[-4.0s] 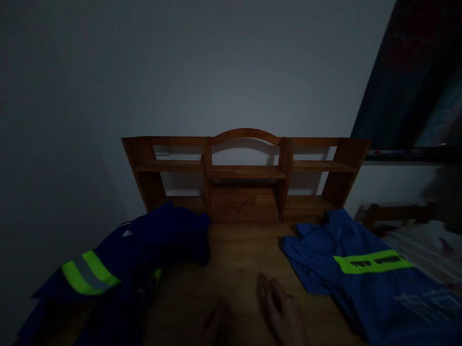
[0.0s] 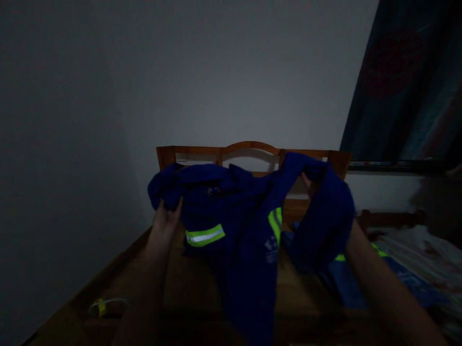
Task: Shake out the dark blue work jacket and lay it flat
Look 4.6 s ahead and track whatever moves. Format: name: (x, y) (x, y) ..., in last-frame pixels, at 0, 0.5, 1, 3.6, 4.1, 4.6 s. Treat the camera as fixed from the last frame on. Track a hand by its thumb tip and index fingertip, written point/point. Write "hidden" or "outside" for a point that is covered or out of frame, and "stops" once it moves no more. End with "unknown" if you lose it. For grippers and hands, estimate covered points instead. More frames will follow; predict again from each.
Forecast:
dark blue work jacket: (245, 216) (264, 216) (254, 241) (242, 245) (239, 251) (237, 257)
left hand: (165, 198)/(170, 192) (169, 214)/(168, 215) (206, 226)/(194, 220) (271, 228)/(276, 222) unknown

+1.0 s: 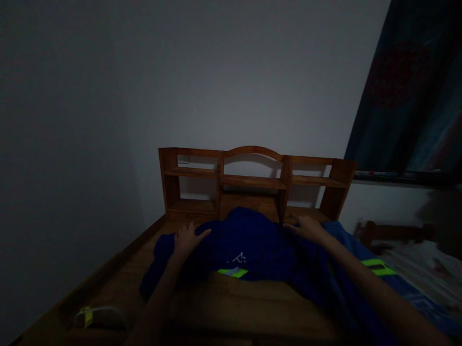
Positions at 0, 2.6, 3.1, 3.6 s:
dark blue work jacket: (253, 250) (241, 255) (238, 261) (236, 266)
left hand: (204, 231)/(192, 224) (272, 236)/(277, 230) unknown
right hand: (281, 225)/(285, 218) (297, 245)/(298, 245) (358, 214)/(352, 205) (271, 250)/(271, 243)

